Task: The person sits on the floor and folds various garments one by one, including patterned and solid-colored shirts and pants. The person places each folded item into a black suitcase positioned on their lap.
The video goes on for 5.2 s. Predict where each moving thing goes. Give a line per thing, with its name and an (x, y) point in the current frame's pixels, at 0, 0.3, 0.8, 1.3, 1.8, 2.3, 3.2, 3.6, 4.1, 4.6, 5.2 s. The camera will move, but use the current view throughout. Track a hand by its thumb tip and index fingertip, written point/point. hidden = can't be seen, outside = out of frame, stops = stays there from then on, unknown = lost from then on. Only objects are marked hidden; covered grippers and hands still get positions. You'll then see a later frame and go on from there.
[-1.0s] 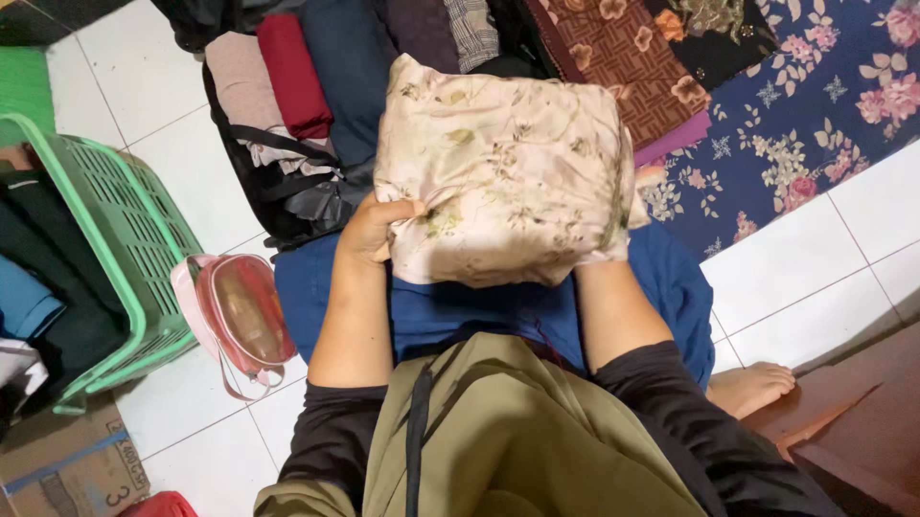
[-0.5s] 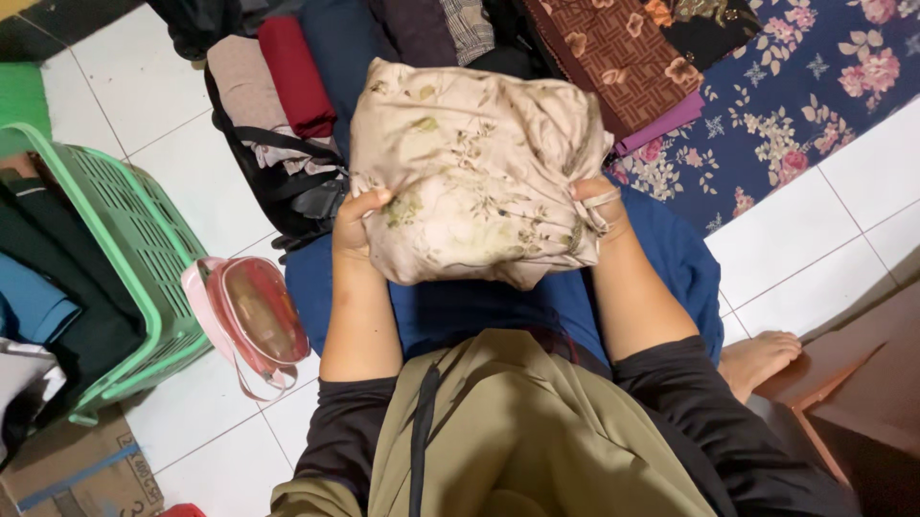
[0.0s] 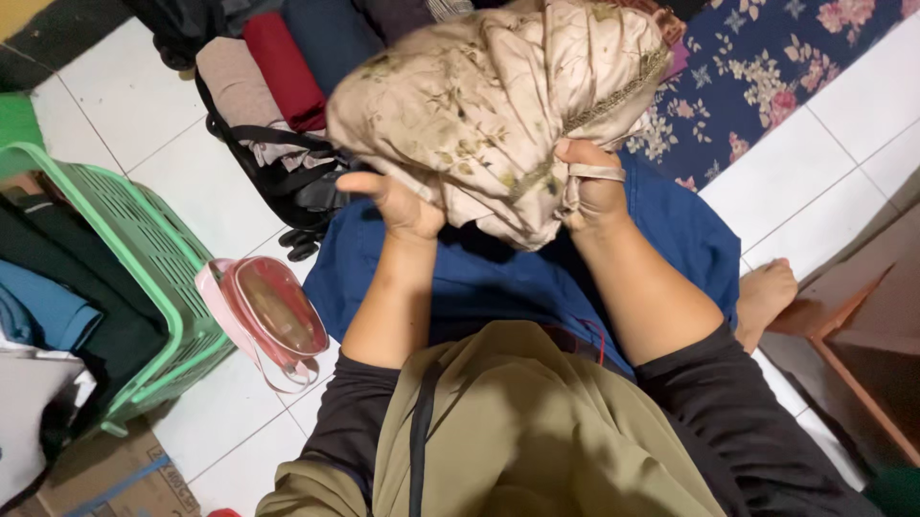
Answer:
cream floral satin garment: (496, 115) (533, 126) (601, 72) outside outside outside outside outside outside stops
left hand: (345, 183)/(397, 98) (443, 140)/(476, 110) (531, 82)/(548, 57) outside (578, 22)/(568, 3) (521, 2)/outside (528, 43)/(497, 8) (536, 61)/(493, 17) (577, 93)/(567, 54) (555, 156)/(557, 126) (508, 175)/(481, 140)
right hand: (563, 149)/(532, 109) (573, 160)/(559, 118) (637, 113)/(616, 80) outside (643, 47)/(635, 43) (576, 39)/(582, 31) (558, 64)/(578, 38) (551, 80)/(574, 48) (605, 33)/(624, 10) (564, 121)/(566, 102) (524, 127)/(519, 115)

